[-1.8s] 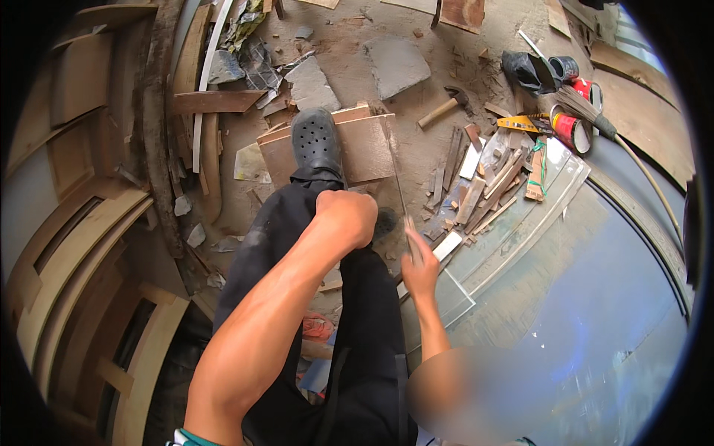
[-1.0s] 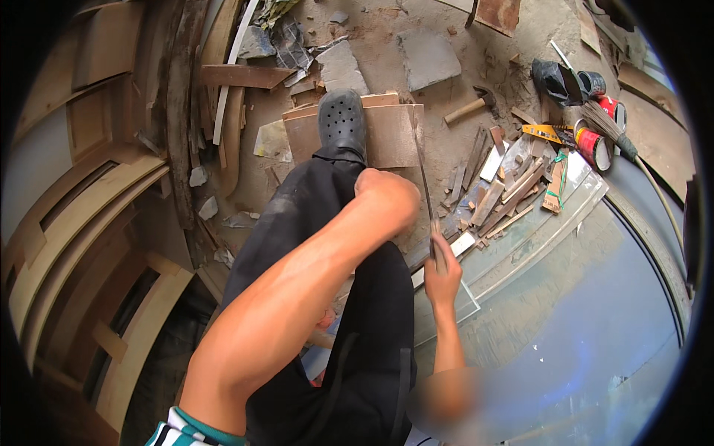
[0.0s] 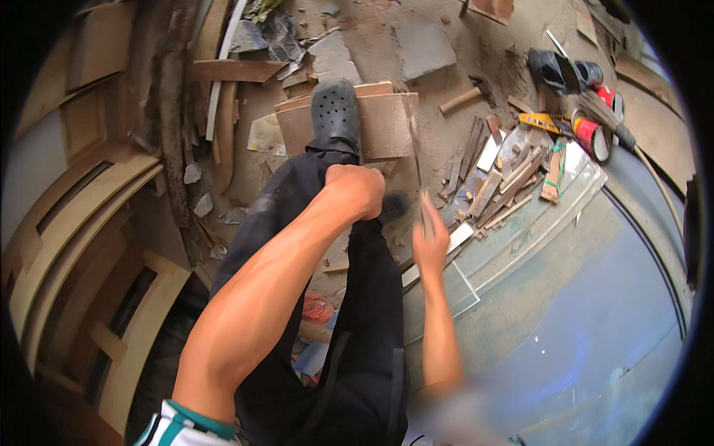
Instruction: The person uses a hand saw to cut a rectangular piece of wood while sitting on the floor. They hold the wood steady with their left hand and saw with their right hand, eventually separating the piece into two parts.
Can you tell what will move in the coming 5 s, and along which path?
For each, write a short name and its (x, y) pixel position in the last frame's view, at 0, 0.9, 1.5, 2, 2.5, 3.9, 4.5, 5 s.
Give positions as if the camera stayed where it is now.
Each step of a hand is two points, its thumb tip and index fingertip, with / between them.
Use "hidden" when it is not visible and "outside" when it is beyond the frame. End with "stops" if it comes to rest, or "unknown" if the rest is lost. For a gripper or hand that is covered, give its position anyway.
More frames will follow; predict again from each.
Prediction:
hand saw with wooden handle: (419, 173) (421, 178) (434, 149) (423, 139) (421, 136) (421, 107) (417, 107) (423, 115)
rectangular brown wooden board: (348, 128) (348, 128) (348, 128) (348, 128) (348, 128) (353, 107) (350, 110) (363, 100)
left hand: (361, 207)/(365, 191) (366, 209)/(370, 191) (371, 211)/(374, 199) (378, 202)/(375, 186) (379, 201)/(380, 177) (369, 139)/(382, 110) (375, 126)/(381, 106) (424, 220)/(425, 208)
right hand: (423, 213)/(428, 187) (422, 227)/(426, 203) (424, 183)/(431, 162) (412, 168)/(420, 147) (414, 160)/(421, 140) (415, 136)/(418, 117) (412, 134)/(414, 116) (423, 140)/(432, 119)

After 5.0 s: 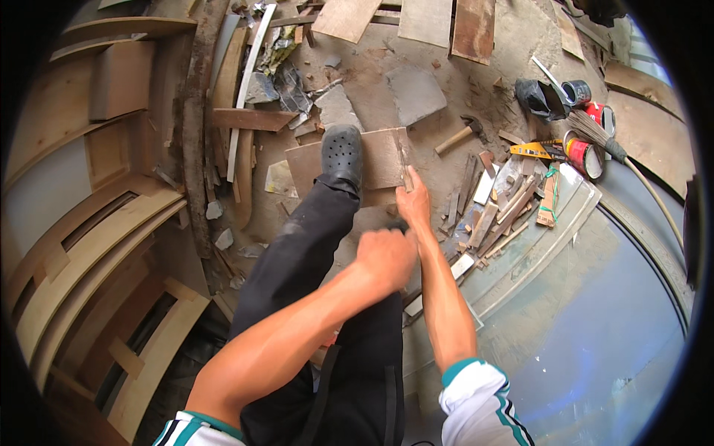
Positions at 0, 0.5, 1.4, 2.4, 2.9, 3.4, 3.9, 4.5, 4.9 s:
hand saw with wooden handle: (403, 163) (400, 168) (397, 192) (402, 210) (405, 189) (415, 162) (413, 169) (403, 219) (402, 210)
left hand: (399, 257)/(400, 247) (359, 219)/(362, 208) (343, 226)/(348, 212) (361, 235)/(366, 222) (359, 247)/(364, 232) (371, 253)/(375, 242) (373, 247)/(378, 234) (353, 248)/(362, 233) (351, 247)/(359, 236)
right hand: (404, 185)/(412, 165) (406, 201)/(411, 177) (403, 237)/(407, 207) (409, 256)/(410, 227) (412, 225)/(413, 198) (416, 188)/(420, 167) (413, 192)/(418, 171) (409, 256)/(411, 228) (409, 258)/(412, 230)

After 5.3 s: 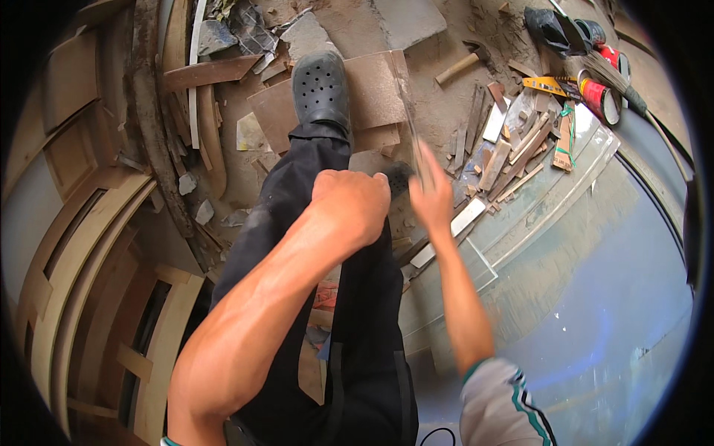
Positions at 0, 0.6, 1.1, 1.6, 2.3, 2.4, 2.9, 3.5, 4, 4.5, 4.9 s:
hand saw with wooden handle: (413, 128) (417, 170) (415, 156) (421, 131) (412, 154) (412, 164) (413, 149) (424, 106) (415, 109) (409, 135) (416, 117)
left hand: (355, 210)/(364, 194) (345, 210)/(350, 190) (345, 204)/(349, 190) (355, 201)/(359, 184) (339, 195)/(349, 174) (339, 201)/(348, 180) (345, 202)/(355, 176) (364, 198)/(375, 173) (351, 197)/(364, 167) (351, 199)/(362, 174) (340, 205)/(349, 185)
right hand: (420, 178)/(424, 142) (430, 234)/(434, 199) (431, 215)/(434, 180) (428, 169)/(429, 136) (427, 217)/(427, 181) (429, 233)/(428, 196) (424, 203)/(426, 168) (429, 136)/(432, 107) (420, 145)/(426, 115) (419, 181)/(421, 145) (422, 162)/(424, 129)

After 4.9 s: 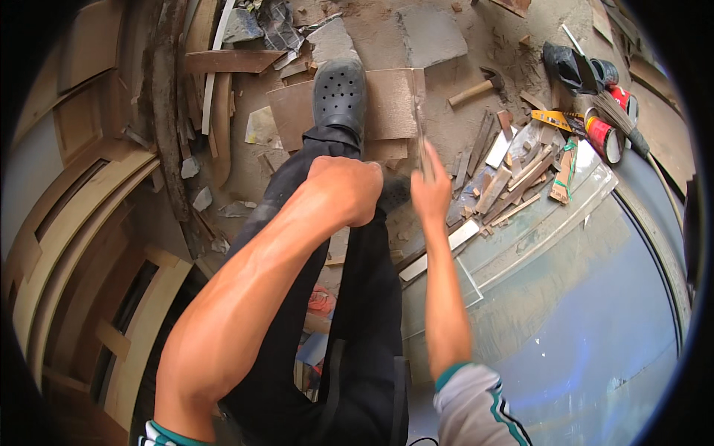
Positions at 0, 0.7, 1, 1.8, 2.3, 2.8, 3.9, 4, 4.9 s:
hand saw with wooden handle: (422, 134) (428, 131) (418, 180) (421, 147) (412, 158) (417, 179) (419, 133) (428, 133) (429, 129)
left hand: (343, 210)/(353, 192) (341, 215)/(353, 193) (343, 208)/(352, 189) (357, 209)/(366, 187) (337, 206)/(346, 186) (339, 210)/(349, 189) (343, 205)/(351, 189) (352, 201)/(360, 186) (367, 201)/(378, 182)
right hand: (422, 177)/(427, 146) (429, 183)/(433, 152) (427, 250)/(430, 214) (425, 191)/(432, 158) (418, 217)/(423, 184) (423, 233)/(427, 201) (414, 177)/(427, 146) (419, 173)/(432, 143) (427, 162)/(433, 137)

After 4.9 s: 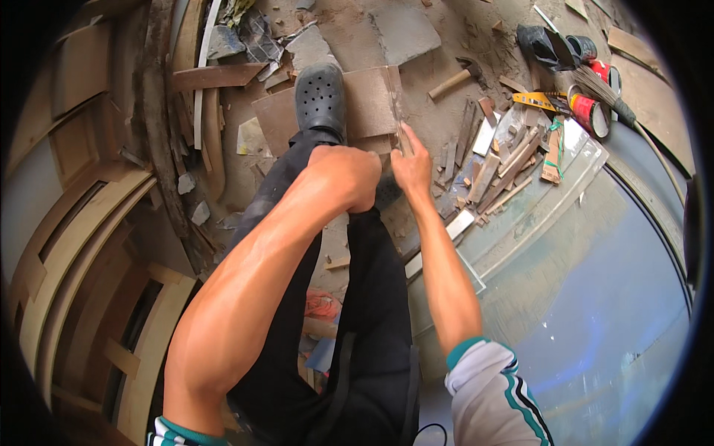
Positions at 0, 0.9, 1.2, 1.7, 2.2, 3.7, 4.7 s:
hand saw with wooden handle: (399, 120) (396, 114) (391, 139) (393, 124) (389, 122) (402, 130) (393, 169)
left hand: (341, 193)/(352, 175) (323, 193)/(336, 179) (313, 198)/(324, 184) (324, 198)/(331, 182) (345, 193)/(337, 182) (333, 178)/(337, 165) (317, 203)/(325, 193)
right hand: (402, 152)/(405, 127) (395, 148)/(400, 122) (395, 182)/(397, 150) (392, 154)/(400, 128) (388, 112)/(381, 130) (406, 147)/(399, 171) (404, 195)/(402, 224)

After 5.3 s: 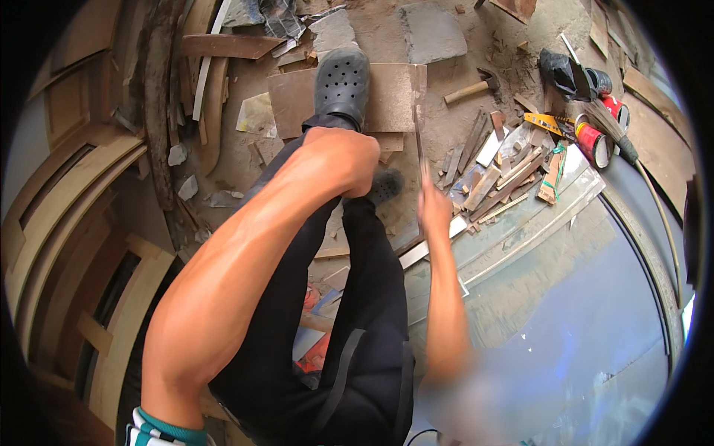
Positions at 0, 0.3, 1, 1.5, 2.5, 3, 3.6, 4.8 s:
hand saw with wooden handle: (421, 151) (417, 170) (434, 124) (427, 137) (415, 170) (417, 129) (423, 162) (420, 158)
left hand: (342, 179)/(352, 167) (339, 177)/(349, 163) (361, 189)/(366, 179) (361, 190)/(367, 173) (356, 184)/(359, 168) (365, 199)/(360, 180) (380, 196)/(367, 176) (380, 189)/(367, 172)
right hand: (433, 176)/(425, 203) (424, 196)/(416, 223) (432, 143)/(424, 164) (424, 155)/(415, 179) (420, 202)/(411, 226) (407, 157)/(409, 166) (432, 192)/(421, 210) (425, 197)/(413, 206)

